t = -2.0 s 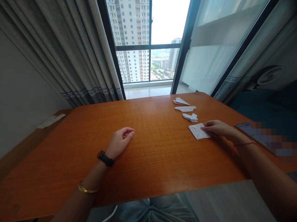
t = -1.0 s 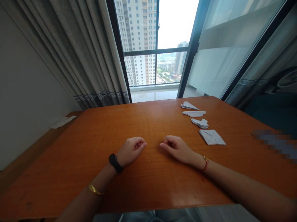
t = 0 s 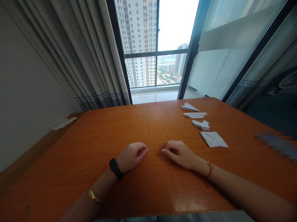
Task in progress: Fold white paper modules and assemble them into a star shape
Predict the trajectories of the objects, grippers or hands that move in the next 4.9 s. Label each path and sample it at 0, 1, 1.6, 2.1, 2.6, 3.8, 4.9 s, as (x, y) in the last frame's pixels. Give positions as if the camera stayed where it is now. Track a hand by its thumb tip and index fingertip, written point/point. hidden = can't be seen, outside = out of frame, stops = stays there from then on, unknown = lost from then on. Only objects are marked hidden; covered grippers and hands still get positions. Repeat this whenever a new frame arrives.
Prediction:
right hand: (163, 151)/(170, 156) (162, 153)/(168, 157) (162, 152)/(168, 156) (162, 152)/(168, 157) (163, 152)/(169, 156) (162, 152)/(168, 156) (159, 159)/(164, 161)

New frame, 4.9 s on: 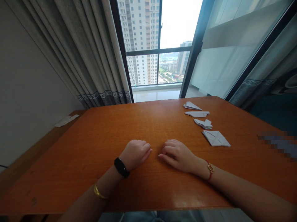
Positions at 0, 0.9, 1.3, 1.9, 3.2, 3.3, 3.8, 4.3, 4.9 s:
left hand: (151, 150)/(147, 152) (158, 155)/(152, 155) unknown
right hand: (160, 156)/(165, 159) (142, 193)/(145, 180) (153, 173)/(156, 167) (162, 157)/(160, 155) (162, 159)/(158, 155) (162, 160)/(156, 155) (161, 163)/(155, 157) (161, 162)/(155, 158) (161, 162)/(156, 159)

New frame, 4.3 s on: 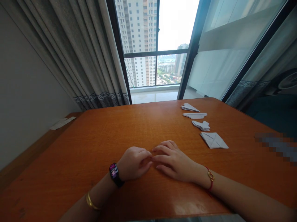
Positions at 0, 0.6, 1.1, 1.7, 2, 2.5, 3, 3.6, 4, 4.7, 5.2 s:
zigzag white paper module stack: (201, 126) (201, 126) (201, 126) (201, 126) (201, 126) (201, 126) (201, 126) (201, 126) (201, 125) (200, 125) (147, 143)
left hand: (150, 162)/(151, 160) (151, 161)/(150, 161) (150, 160)/(151, 160) (152, 157)/(149, 159) (150, 158)/(149, 159) (151, 156)/(148, 158) (150, 158)/(149, 160) (149, 156)/(151, 156) (149, 157)/(150, 156) (149, 156)/(149, 156) (147, 152)/(147, 140)
right hand: (159, 166)/(152, 162) (159, 166)/(153, 163) (159, 165)/(151, 161) (160, 163)/(153, 159) (160, 165)/(151, 159) (160, 164)/(153, 160) (159, 165)/(151, 161) (171, 141)/(166, 133) (201, 122)/(204, 119) (195, 122)/(202, 118) (174, 110)/(180, 103)

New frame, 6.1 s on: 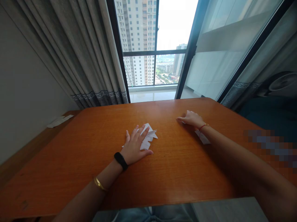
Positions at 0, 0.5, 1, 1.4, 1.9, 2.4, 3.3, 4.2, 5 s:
square folded white paper stack: (203, 137) (203, 137) (201, 139) (149, 140) hidden hidden hidden hidden hidden
zigzag white paper module stack: (147, 143) (132, 152) (130, 153) stops
long folded white paper stack: (187, 120) (157, 139) (160, 152) (160, 152) (162, 141) (163, 145) hidden hidden hidden
triangular folded white paper stack: (148, 132) (145, 132) (144, 133) (141, 133) (143, 132) (143, 134) hidden hidden hidden
left hand: (152, 152)/(148, 128) (138, 137)/(140, 132) (141, 138)/(137, 141) (130, 129)/(130, 126) (143, 138)/(141, 125) (143, 153)/(139, 129) (147, 160)/(141, 132) unknown
right hand: (178, 117)/(183, 112) (158, 133)/(151, 129) (188, 133)/(193, 129) (159, 116)/(161, 115) (156, 135)/(158, 132) (149, 142)/(151, 121) (142, 134)/(145, 121) (174, 135)/(172, 129) (175, 134)/(172, 130)

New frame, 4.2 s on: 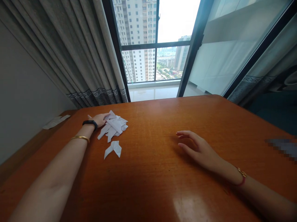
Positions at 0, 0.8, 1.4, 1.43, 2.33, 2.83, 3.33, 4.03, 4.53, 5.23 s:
zigzag white paper module stack: (113, 149) (113, 149) (112, 144) (113, 144) (113, 131) (109, 132) stops
right hand: (181, 144)/(178, 134) (182, 142)/(178, 136) (179, 147)/(174, 140) (179, 147)/(174, 140) (178, 147)/(174, 142) (175, 145)/(172, 141) (176, 142)/(174, 141) (178, 142)/(175, 140) (182, 141)/(178, 138) (183, 142)/(180, 137)

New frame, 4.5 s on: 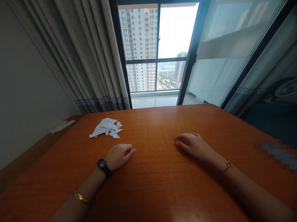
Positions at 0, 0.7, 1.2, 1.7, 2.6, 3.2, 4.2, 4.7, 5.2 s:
left hand: (135, 149)/(129, 156) (135, 149)/(131, 154) (132, 146)/(132, 145) (128, 148)/(129, 145) stops
right hand: (178, 142)/(176, 140) (180, 144)/(178, 140) (180, 142)/(178, 134) (180, 143)/(180, 140) (179, 144)/(180, 142) (179, 142)/(181, 140) (180, 142)/(181, 136) stops

